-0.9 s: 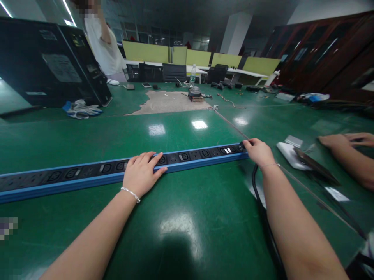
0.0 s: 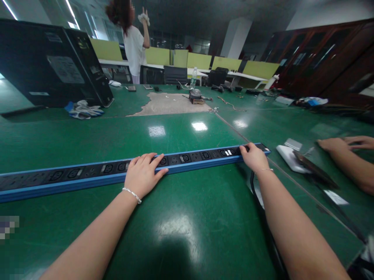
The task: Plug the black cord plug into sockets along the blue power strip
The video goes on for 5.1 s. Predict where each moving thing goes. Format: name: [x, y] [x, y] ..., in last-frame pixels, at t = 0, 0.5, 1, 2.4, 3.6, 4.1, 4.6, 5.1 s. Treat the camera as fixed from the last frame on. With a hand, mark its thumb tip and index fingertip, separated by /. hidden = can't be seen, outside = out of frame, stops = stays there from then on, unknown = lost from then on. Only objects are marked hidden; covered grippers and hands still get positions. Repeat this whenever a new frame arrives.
black power cord plug: [246, 149] [247, 148] [234, 145] [217, 150] hidden [174, 154] stops
right hand: [240, 147]/[242, 149] [241, 146]/[242, 149] [237, 140]/[234, 143] [215, 151]/[216, 150] unknown

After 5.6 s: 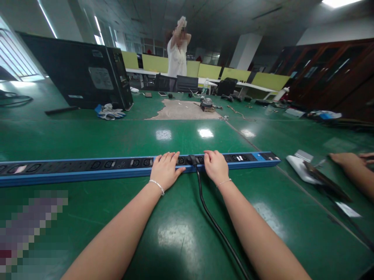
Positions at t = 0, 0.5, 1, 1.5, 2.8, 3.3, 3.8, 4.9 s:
black power cord plug: [193, 160] [194, 162] [194, 162] [184, 159] [156, 158] [159, 162] stops
left hand: [184, 168]/[180, 153] [191, 163]/[197, 157] [191, 163]/[196, 158] [184, 156]/[188, 149] [157, 159]/[160, 151] [159, 162]/[164, 155] [158, 163]/[164, 156] [164, 164]/[163, 157]

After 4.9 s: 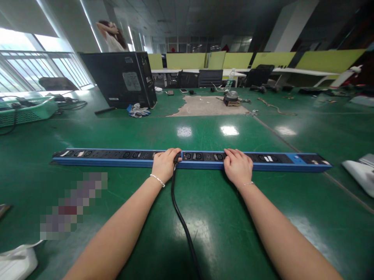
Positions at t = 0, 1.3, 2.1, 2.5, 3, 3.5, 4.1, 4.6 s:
black power cord plug: [177, 156] [145, 155] [145, 156] [144, 156] [144, 155] [157, 148] [173, 149] [177, 155]
left hand: [182, 158]/[182, 151] [148, 157]/[150, 150] [148, 157]/[149, 150] [150, 155]/[149, 149] [150, 156]/[150, 150] [162, 149]/[161, 143] [176, 151]/[176, 146] [180, 157]/[181, 150]

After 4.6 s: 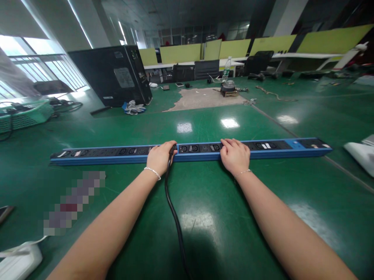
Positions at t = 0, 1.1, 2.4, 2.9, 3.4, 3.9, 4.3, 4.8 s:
black power cord plug: [173, 149] [172, 150] [204, 141] [206, 142] [206, 142] [210, 147] [205, 146] [205, 147]
left hand: [176, 150]/[177, 144] [177, 150]/[176, 144] [209, 142]/[206, 140] [210, 145]/[207, 141] [210, 145]/[208, 141] [208, 147]/[209, 141] [205, 154]/[204, 141] [193, 158]/[186, 143]
right hand: [224, 147]/[221, 141] [225, 147]/[221, 141] [224, 147]/[220, 141] [224, 147]/[220, 141] [224, 147]/[221, 141] [216, 145]/[212, 140] [205, 149]/[207, 150] [203, 149]/[208, 148]

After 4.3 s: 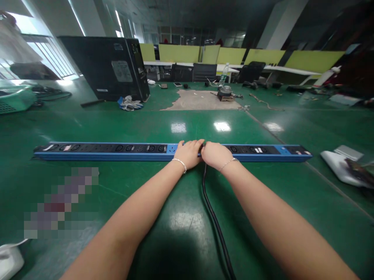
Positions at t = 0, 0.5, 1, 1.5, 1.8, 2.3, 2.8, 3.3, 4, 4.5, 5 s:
black power cord plug: [203, 147] [203, 148] [202, 148] [205, 146] [206, 146] [248, 141] [248, 147] [246, 149] [246, 148] [247, 147] [281, 146]
left hand: [203, 155]/[203, 142] [192, 159]/[185, 143] [193, 158]/[187, 143] stops
right hand: [204, 150]/[205, 151] [202, 150]/[205, 149] [201, 149]/[205, 149] [203, 148]/[205, 146] [203, 148]/[204, 145] [247, 137]/[245, 139] [248, 143]/[253, 147] [244, 145]/[251, 150] [244, 146]/[250, 151] [245, 143]/[251, 149] [282, 143]/[285, 149]

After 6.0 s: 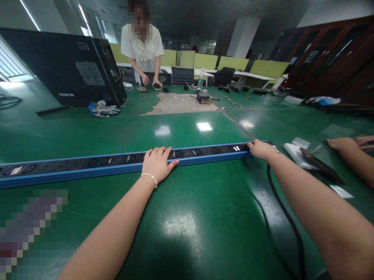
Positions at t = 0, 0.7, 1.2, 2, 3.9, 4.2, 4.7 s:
black power cord plug: [248, 145] [250, 145] [250, 145] [251, 146] [257, 145] stops
right hand: [247, 144]/[253, 146] [248, 144]/[252, 148] [248, 144]/[253, 149] [248, 143]/[253, 149] [256, 143]/[260, 147] stops

